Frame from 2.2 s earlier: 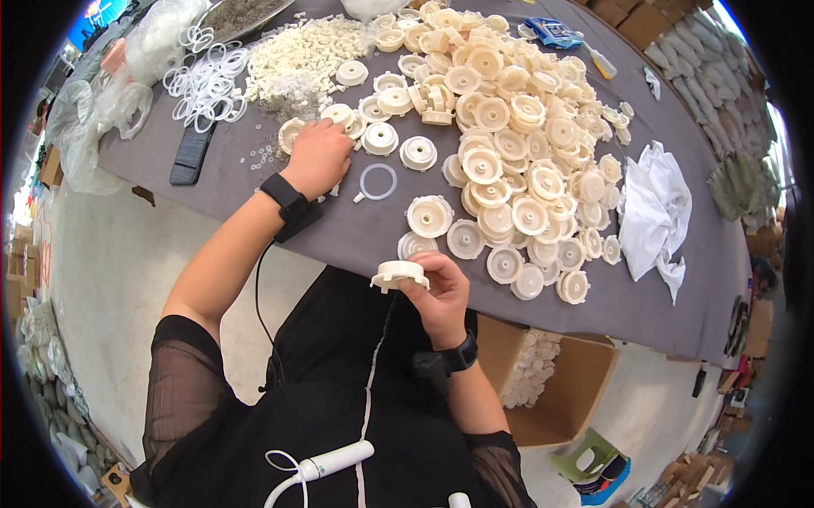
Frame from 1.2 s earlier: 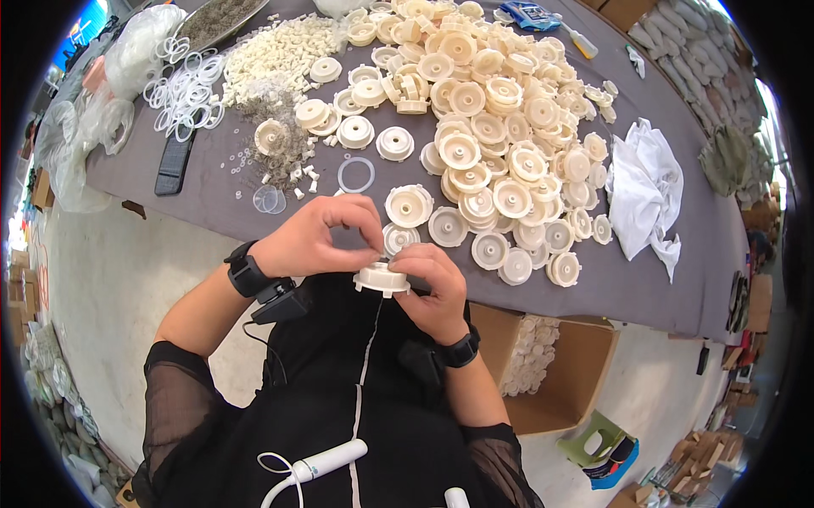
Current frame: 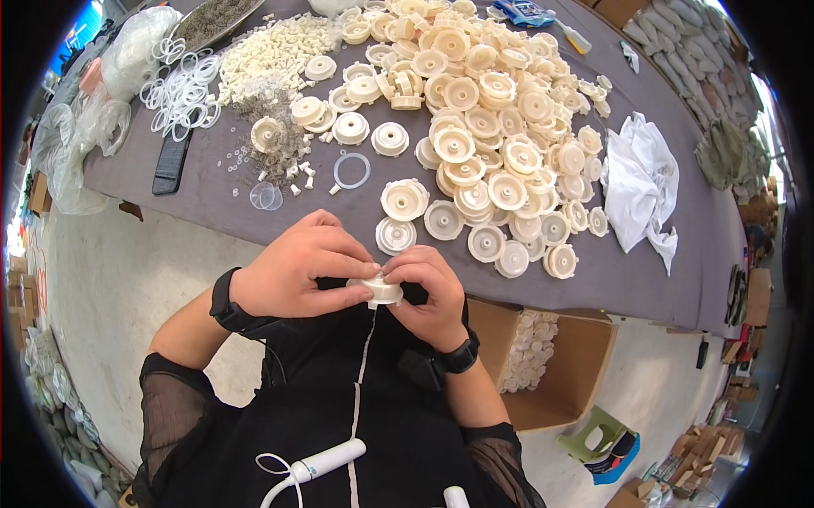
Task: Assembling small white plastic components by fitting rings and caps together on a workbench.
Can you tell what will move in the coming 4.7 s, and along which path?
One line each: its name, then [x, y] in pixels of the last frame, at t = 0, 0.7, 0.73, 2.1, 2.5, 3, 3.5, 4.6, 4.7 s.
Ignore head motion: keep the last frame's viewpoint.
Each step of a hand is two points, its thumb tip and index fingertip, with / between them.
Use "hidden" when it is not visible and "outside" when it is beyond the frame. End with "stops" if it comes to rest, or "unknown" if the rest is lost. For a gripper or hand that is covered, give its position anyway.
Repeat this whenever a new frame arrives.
cream plastic cap: [376, 291] [379, 288] [377, 289] [508, 188] [504, 175] stops
small white plastic pin: [334, 189] [334, 189] [334, 189] [334, 189] [334, 189] [333, 189] [331, 206] [344, 245] [345, 244]
left hand: [357, 300]/[376, 273] [373, 319]/[371, 276] [372, 320]/[371, 275] [340, 233]/[341, 216] [339, 160]/[346, 154] [292, 183]/[296, 177] [253, 208]/[255, 203] [237, 177]/[239, 168] [262, 192]/[268, 179]
right hand: [384, 291]/[390, 277] [389, 291]/[396, 284] [388, 292]/[394, 285] [522, 212]/[502, 191] [457, 229]/[449, 210] [350, 205]/[346, 201] [338, 211]/[333, 199] [349, 249]/[347, 237] [349, 254]/[349, 240]

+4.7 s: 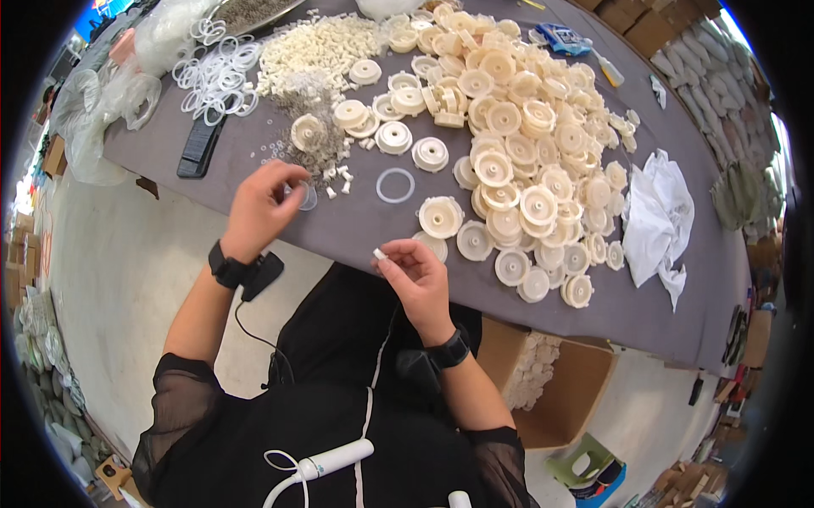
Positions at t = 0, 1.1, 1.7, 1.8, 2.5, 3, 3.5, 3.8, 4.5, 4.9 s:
cream plastic cap: [439, 216] [439, 216] [439, 216] [439, 216] [453, 217] [454, 223] [453, 237] [447, 248] [449, 257] [414, 307]
small white plastic pin: [379, 254] [397, 260] [443, 245] [445, 241] [459, 227] [454, 233] [449, 244] [446, 250] hidden hidden
left hand: [297, 191]/[305, 178] [378, 259]/[390, 248] [413, 223]/[422, 205] [414, 215]/[422, 195] [432, 215]/[443, 194] [433, 223]/[430, 217] [428, 238]/[427, 230] [419, 257]/[421, 245] [417, 263]/[423, 250] [408, 284]/[417, 279]
right hand: [381, 264]/[381, 250] [398, 264]/[396, 251] [440, 255]/[441, 242] [446, 244]/[446, 232] [461, 231]/[459, 225] [451, 238]/[452, 229] [443, 248]/[463, 221] [441, 257]/[452, 230] [445, 262]/[451, 243] [424, 304]/[428, 291]

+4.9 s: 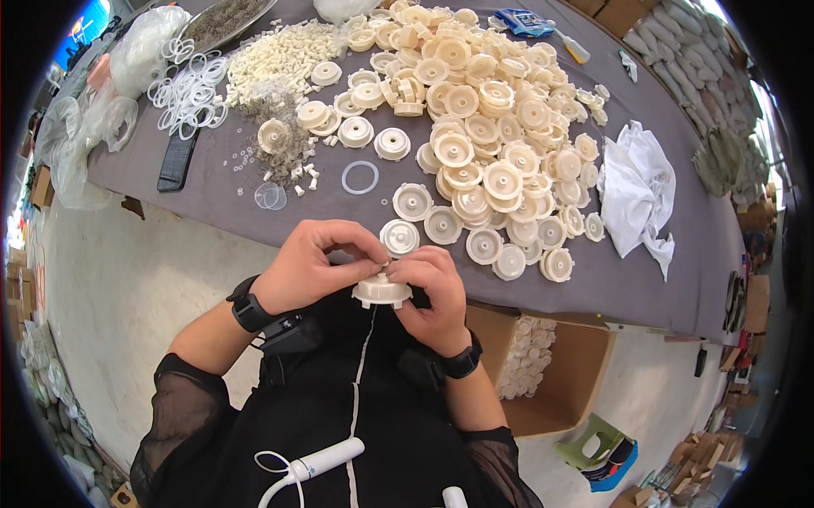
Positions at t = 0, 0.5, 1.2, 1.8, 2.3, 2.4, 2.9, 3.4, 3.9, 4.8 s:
cream plastic cap: [382, 291] [378, 301] [379, 296] [382, 293] [386, 289] [386, 286] [507, 185] stops
small white plastic pin: hidden hidden hidden hidden hidden hidden hidden hidden [376, 198] [368, 239]
left hand: [373, 269]/[381, 262] [365, 282]/[380, 276] [370, 320]/[381, 279] [372, 317]/[379, 280] [379, 311]/[376, 278] [378, 310]/[375, 277] [350, 256]/[354, 240] [308, 177]/[316, 167] [338, 194]/[342, 177] [351, 242]/[360, 231]
right hand: [394, 289]/[393, 273] [390, 299]/[388, 285] [392, 298]/[394, 285] [393, 295]/[395, 285] [399, 290]/[400, 283] [396, 287]/[399, 278] [501, 187]/[532, 173] [382, 217]/[382, 194] [378, 202]/[379, 193] [375, 241]/[372, 232]

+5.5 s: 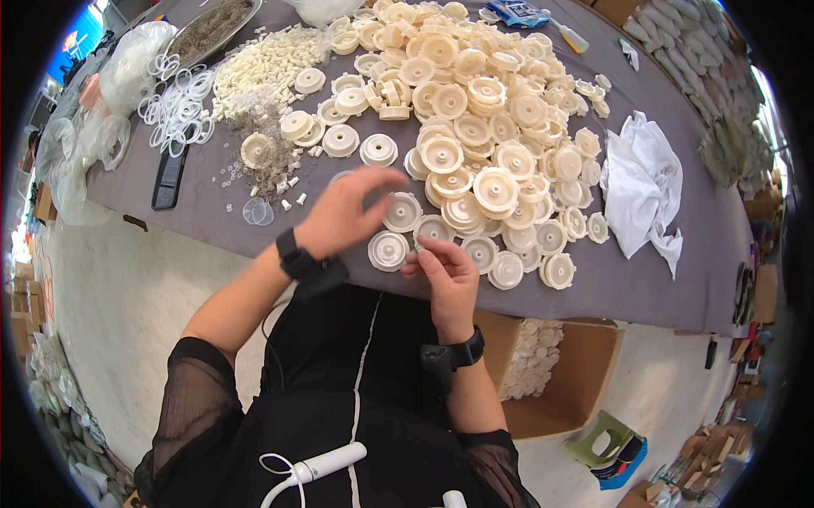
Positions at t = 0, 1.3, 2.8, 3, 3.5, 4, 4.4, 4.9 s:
cream plastic cap: [378, 150] [389, 244] [385, 257] [384, 261] [382, 270] [377, 279] [401, 279] [372, 287]
small white plastic pin: [420, 249] [385, 263] [388, 272] [386, 274] hidden hidden hidden hidden
left hand: [388, 205]/[402, 172] [366, 247]/[382, 230] [364, 266]/[380, 244] [363, 272]/[379, 251] [362, 283]/[374, 259] [288, 168]/[288, 163] [238, 163]/[237, 160] [219, 190]/[217, 185]
right hand: [422, 256]/[418, 239] [386, 271]/[391, 260] [386, 281]/[394, 239] [386, 281]/[391, 244] [377, 279]/[385, 265] [374, 285]/[387, 271] [392, 286]/[410, 271] [372, 289]/[381, 277]

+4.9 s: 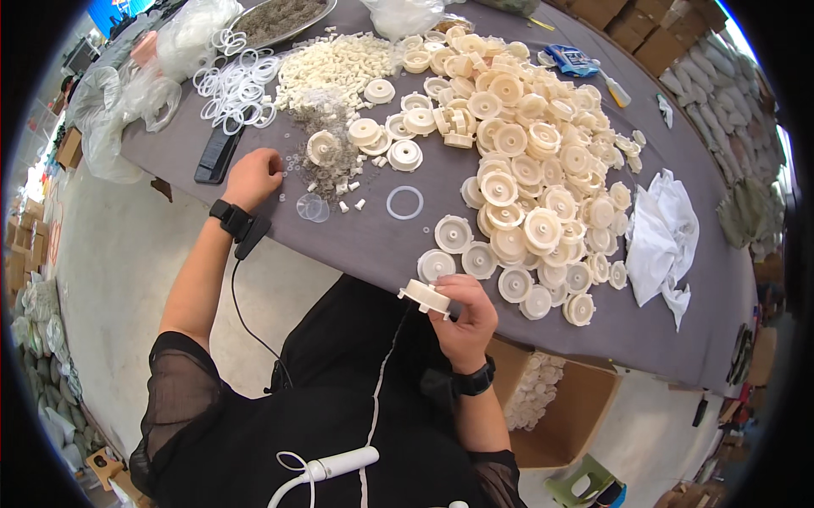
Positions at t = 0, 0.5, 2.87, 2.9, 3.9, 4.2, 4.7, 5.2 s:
cream plastic cap: [426, 298] [408, 322] [544, 226] stops
small white plastic pin: hidden hidden hidden hidden [406, 239] [428, 246] [426, 250] [442, 247]
left hand: [279, 175]/[277, 170] [402, 301]/[406, 294] [375, 219]/[380, 208] [373, 209]/[377, 198] [368, 188]/[368, 181] [391, 203]/[389, 197] [406, 248]/[417, 240] [419, 209]/[428, 191]
right hand: [426, 300]/[440, 290] [413, 317]/[421, 308] [515, 259]/[541, 241] [494, 262]/[515, 240] [403, 246]/[404, 233] [430, 250]/[428, 241] [436, 253]/[429, 246] [443, 252]/[438, 239]

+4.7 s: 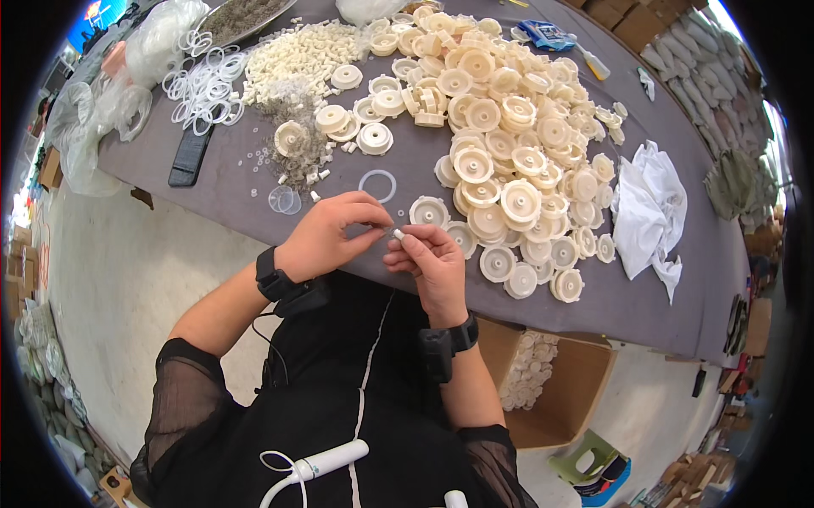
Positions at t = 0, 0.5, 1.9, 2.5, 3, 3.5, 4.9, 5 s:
cream plastic cap: [374, 138] [374, 138] [396, 250] [391, 258] [394, 260] [360, 284] [371, 303] [370, 306]
small white plastic pin: [398, 234] [415, 229] hidden hidden hidden hidden hidden hidden
left hand: [376, 234]/[387, 224] [388, 193]/[396, 173] [377, 254]/[395, 237] [361, 249]/[375, 235] [240, 162]/[239, 156] [335, 239]/[336, 234] [357, 308]/[367, 284] [354, 307]/[367, 288]
right hand: [409, 236]/[401, 229] [416, 234]/[410, 221] [396, 261]/[405, 240] [379, 264]/[388, 252] [386, 265]/[399, 252] [372, 284]/[374, 270] [381, 304]/[388, 295] [383, 307]/[389, 299]

